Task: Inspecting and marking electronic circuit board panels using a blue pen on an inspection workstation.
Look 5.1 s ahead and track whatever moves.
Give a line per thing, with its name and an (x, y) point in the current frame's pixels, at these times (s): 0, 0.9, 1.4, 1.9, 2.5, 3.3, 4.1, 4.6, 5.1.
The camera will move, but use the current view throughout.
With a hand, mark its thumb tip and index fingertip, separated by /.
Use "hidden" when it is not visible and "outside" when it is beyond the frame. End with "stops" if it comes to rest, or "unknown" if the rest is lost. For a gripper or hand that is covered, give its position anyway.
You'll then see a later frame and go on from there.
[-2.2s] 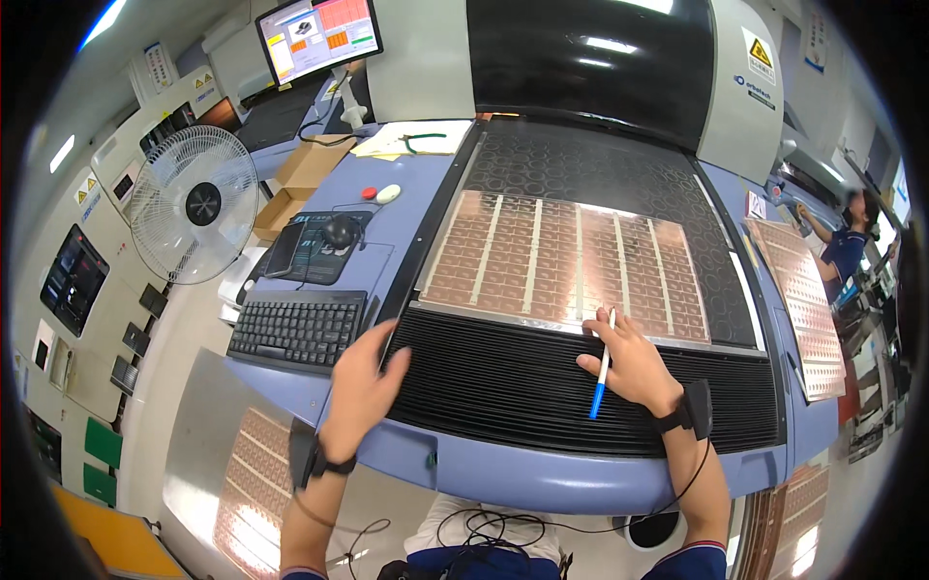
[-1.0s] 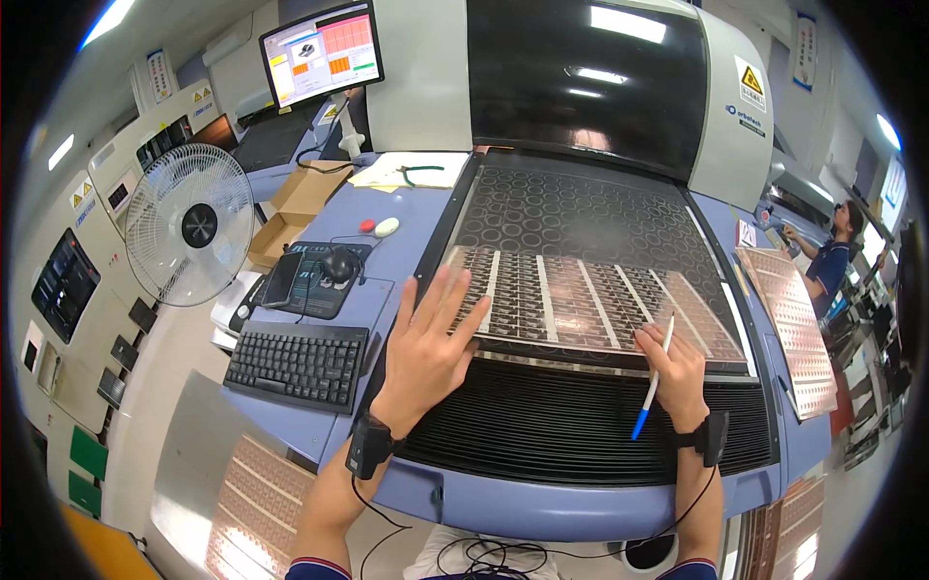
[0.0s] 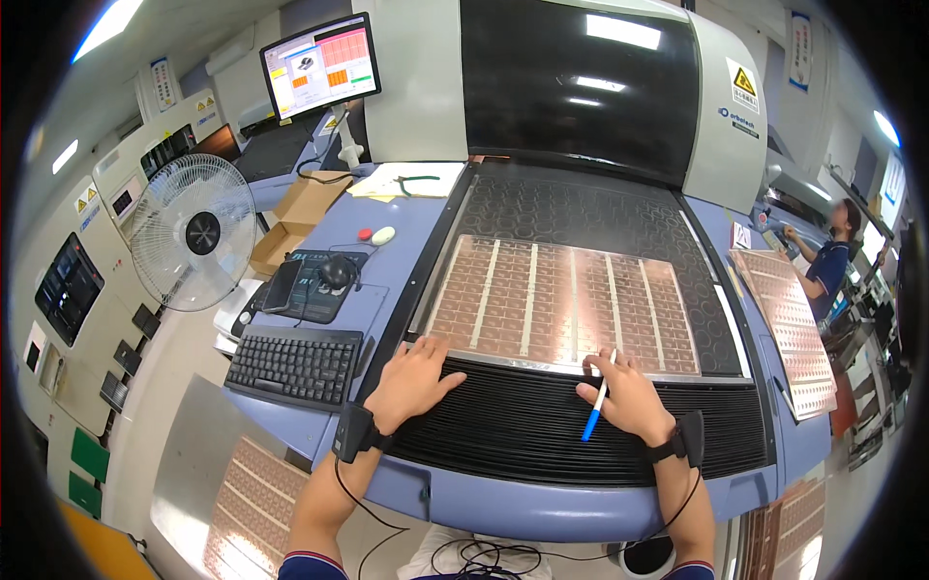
white pen with blue cap: (599, 396) (582, 395) (585, 381) (567, 434) (552, 453) (574, 453) (589, 451) stops
left hand: (462, 375)/(448, 341) (280, 394)/(268, 380) (499, 366)/(496, 340) (516, 402)/(522, 388) (513, 422)/(516, 413) (530, 432)/(521, 427) (538, 433)/(525, 432) (541, 436)/(528, 426) (535, 436)/(523, 434)
right hand: (582, 391)/(592, 368) (562, 394)/(582, 366) (559, 364)/(565, 335) (542, 410)/(540, 385) (531, 431)/(526, 411) (548, 432)/(548, 420) (561, 430)/(565, 424) (560, 431)/(565, 423) (552, 434)/(573, 418)

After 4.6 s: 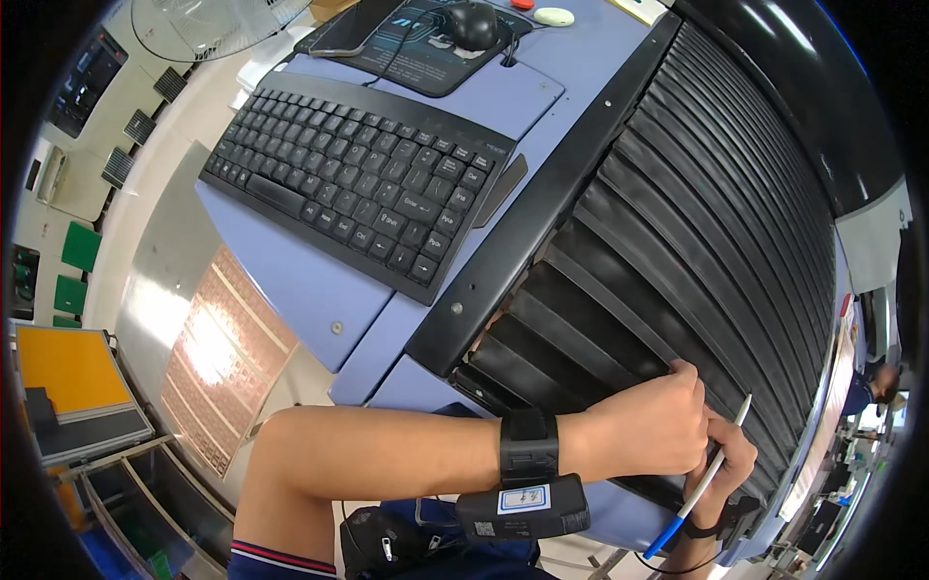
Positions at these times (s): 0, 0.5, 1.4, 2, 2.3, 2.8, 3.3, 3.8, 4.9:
white pen with blue cap: (705, 480) (704, 477) (700, 482) (699, 493) (705, 492) (730, 443) (765, 424) (766, 405) (858, 402)
left hand: (670, 432)/(664, 410) (666, 429)/(655, 419) (662, 438)/(650, 424) (660, 453)/(635, 452) (660, 450)/(644, 438) (684, 430)/(668, 415) (723, 334)/(722, 318) (673, 228)/(662, 172) (722, 333)/(779, 254)
right hand: (688, 433)/(696, 427) (682, 436)/(702, 420) (684, 436)/(695, 429) (669, 456)/(688, 439) (672, 463)/(688, 438) (699, 432)/(710, 404) (769, 366)/(769, 343) (778, 360)/(782, 349) (874, 365)/(869, 342)

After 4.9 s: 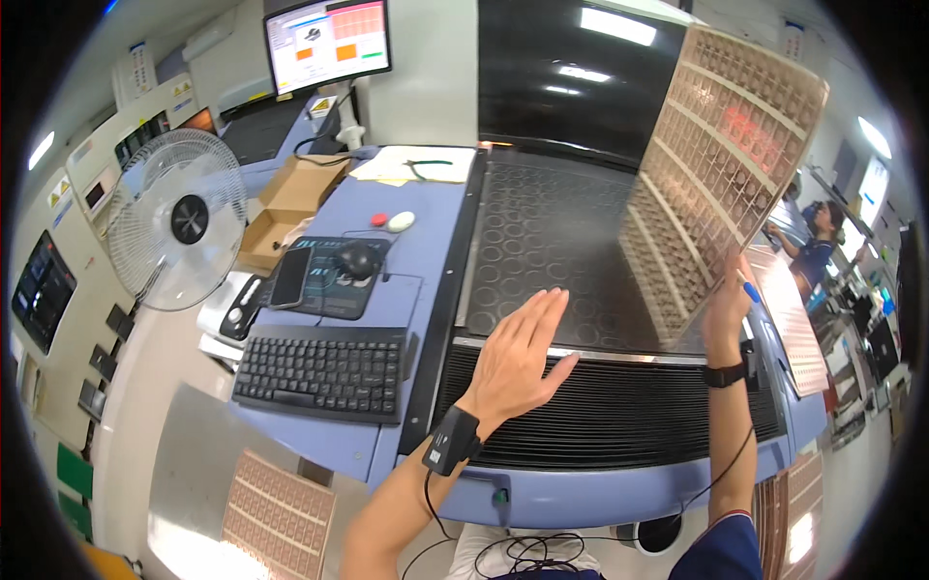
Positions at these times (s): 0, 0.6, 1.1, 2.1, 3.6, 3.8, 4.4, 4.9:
white pen with blue cap: (746, 284) (650, 360) (636, 387) (600, 387) (598, 437) (599, 437) (583, 437) (589, 437)
copper circuit board panel: (714, 181) (609, 285) (603, 292) (612, 300) hidden hidden hidden hidden
left hand: (567, 351)/(559, 291) (532, 353)/(521, 326) (520, 361)/(498, 323) (285, 401)/(268, 394) (560, 406)/(571, 400) (559, 408)/(573, 401) (549, 401)/(559, 394) (552, 402)/(559, 396)
right hand: (732, 254)/(720, 247) (633, 348)/(637, 324) (620, 378)/(629, 347) (593, 382)/(610, 356) (584, 425)/(587, 409) (585, 425)/(593, 412) (575, 422)/(584, 413) (579, 425)/(582, 409)

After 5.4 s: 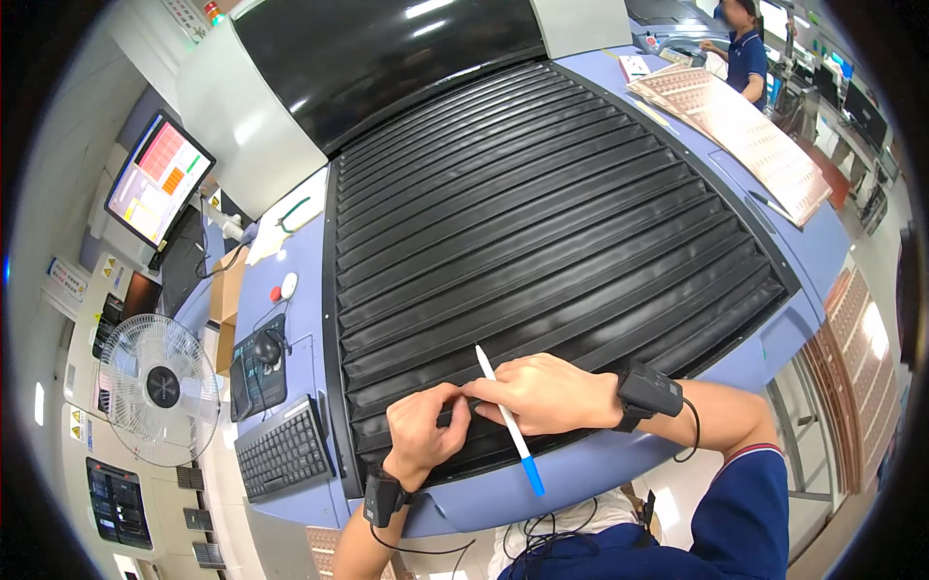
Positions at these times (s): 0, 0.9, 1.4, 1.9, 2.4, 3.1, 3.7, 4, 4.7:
white pen with blue cap: (509, 420) (508, 423) (517, 421) (517, 418) (520, 418) (519, 418) (524, 397) (538, 352) (553, 290)
left hand: (457, 396)/(455, 390) (459, 400)/(456, 390) (466, 400)/(465, 391) (468, 398)/(464, 388) (470, 398)/(465, 390) (468, 396)/(463, 388) (424, 370)/(416, 369) (378, 352)/(370, 353) (368, 345)/(332, 329)
right hand: (485, 414)/(468, 390) (486, 415)/(479, 397) (492, 413)/(482, 395) (489, 411)/(482, 392) (493, 412)/(476, 390) (493, 413)/(475, 390) (496, 389)/(484, 366) (509, 339)/(500, 317) (529, 292)/(525, 255)

